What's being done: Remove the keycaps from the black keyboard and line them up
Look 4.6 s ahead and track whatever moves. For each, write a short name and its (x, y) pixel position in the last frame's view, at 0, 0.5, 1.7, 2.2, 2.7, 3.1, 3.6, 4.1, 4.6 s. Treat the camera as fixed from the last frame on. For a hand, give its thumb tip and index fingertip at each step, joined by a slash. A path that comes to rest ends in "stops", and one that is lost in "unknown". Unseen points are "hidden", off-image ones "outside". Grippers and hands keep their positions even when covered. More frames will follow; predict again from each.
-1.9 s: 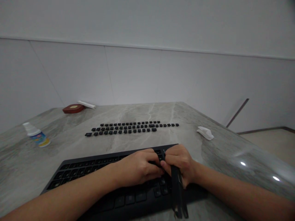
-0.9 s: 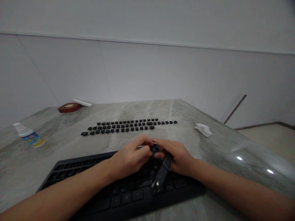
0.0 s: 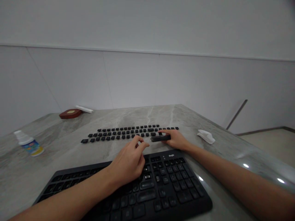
black keycap puller: (163, 138) (174, 137) (166, 143) (186, 124) (172, 131) (184, 134) (208, 178) (193, 187) (196, 186)
long black keycap: (159, 142) (160, 137) stops
left hand: (141, 155)/(150, 147) (138, 155)/(149, 149) (141, 159)/(150, 159) (140, 160)/(150, 159) (140, 159)/(150, 159) (140, 160)/(150, 159) (143, 168)/(156, 170) (144, 172)/(157, 179) (144, 174)/(156, 180)
right hand: (164, 140)/(157, 133) (169, 134)/(171, 141) (168, 143)/(165, 147) (176, 127)/(170, 130) (171, 134)/(170, 137) (188, 137)/(189, 142) (182, 168)/(177, 168) (165, 172)/(170, 170) (168, 171)/(174, 172)

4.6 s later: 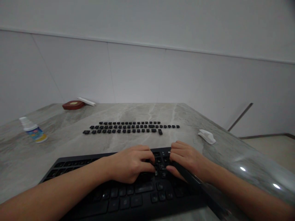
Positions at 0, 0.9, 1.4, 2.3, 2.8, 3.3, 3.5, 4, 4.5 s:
black keycap puller: (195, 183) (189, 177) (197, 174) (171, 163) (182, 178) (171, 164) (172, 158) (173, 158) (174, 163)
left hand: (143, 167)/(155, 174) (144, 167)/(157, 173) (144, 168)/(157, 174) (143, 168)/(156, 174) (151, 169)/(156, 168) (150, 169)/(157, 167) (150, 169)/(159, 166) (151, 173)/(161, 167) (153, 191)/(167, 167)
right hand: (167, 166)/(173, 168) (164, 161)/(169, 165) (173, 158)/(182, 165) (165, 165)/(176, 172) (165, 162)/(179, 173) (167, 165)/(177, 172) (164, 161)/(177, 167) (165, 161)/(178, 169) (169, 165)/(178, 172)

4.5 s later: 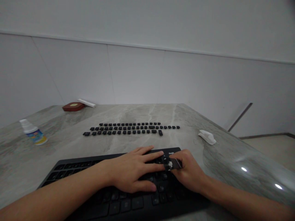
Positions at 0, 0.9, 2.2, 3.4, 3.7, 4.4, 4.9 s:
black keycap puller: (175, 164) (177, 160) (193, 175) (163, 183) (165, 180) (165, 184) (160, 187)
left hand: (154, 193)/(167, 168) (155, 192)/(169, 168) (147, 159)/(150, 162) (160, 166)/(162, 156) (161, 162)/(162, 156) (159, 166)/(165, 154) (158, 165)/(165, 156)
right hand: (169, 166)/(179, 173) (167, 159)/(181, 170) (168, 158)/(180, 172) (162, 167)/(156, 160) (161, 163)/(157, 159) (161, 166)/(155, 160) (165, 164)/(156, 163)

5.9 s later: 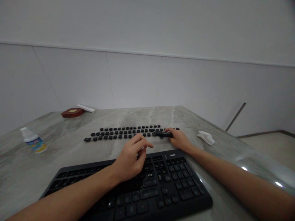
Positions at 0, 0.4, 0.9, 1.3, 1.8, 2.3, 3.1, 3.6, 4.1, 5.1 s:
black keycap puller: (165, 134) (168, 130) (172, 130) (169, 131) (169, 131) (214, 172) (198, 200) (200, 208) (187, 181) (180, 169)
left hand: (145, 149)/(154, 149) (145, 149)/(154, 149) (145, 148)/(154, 150) (146, 148)/(154, 150) (146, 148)/(155, 151) (150, 174)/(164, 180) (148, 175)/(165, 181) (149, 176)/(164, 181) (149, 174)/(165, 180) (164, 210)/(178, 180)
right hand: (171, 138)/(165, 132) (170, 133)/(164, 129) (170, 133)/(165, 133) (170, 135)/(164, 135) (170, 134)/(165, 133) (185, 158)/(185, 171) (172, 181)/(176, 188) (174, 188)/(180, 192) (169, 165)/(178, 175) (173, 168)/(185, 180)

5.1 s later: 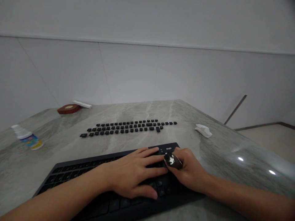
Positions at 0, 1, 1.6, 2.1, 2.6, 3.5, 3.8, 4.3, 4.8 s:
black keycap puller: (174, 161) (178, 195) (179, 174) (174, 170) (175, 173) (177, 183) (178, 188) (177, 185) (180, 182)
left hand: (156, 200)/(171, 172) (157, 201)/(173, 173) (158, 202)/(171, 172) (156, 199)/(170, 170) (159, 194)/(173, 172) stops
right hand: (166, 161)/(178, 172) (169, 175)/(176, 183) (168, 159)/(177, 172) (167, 160)/(175, 170) (171, 162)/(176, 170) (171, 168)/(176, 174) (170, 168)/(176, 176) (170, 167)/(176, 175) (172, 165)/(180, 174)

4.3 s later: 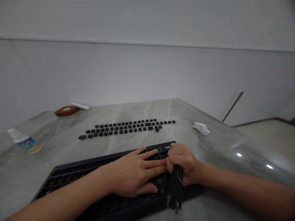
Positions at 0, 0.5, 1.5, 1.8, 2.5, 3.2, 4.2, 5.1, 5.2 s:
black keycap puller: (176, 183) (178, 180) (175, 188) (173, 174) (174, 125) (172, 129) (167, 132) stops
small black keycap: hidden hidden hidden (165, 157) (171, 137) (168, 135) hidden hidden hidden
left hand: (158, 194)/(171, 170) (159, 193)/(174, 169) (154, 179)/(159, 173) stops
right hand: (169, 165)/(175, 174) (171, 163)/(178, 172) (169, 170)/(162, 171) (168, 158)/(167, 160) (173, 129)/(174, 135) (170, 133)/(171, 138) (166, 136)/(164, 137) (166, 135)/(161, 135) (166, 135)/(162, 135)

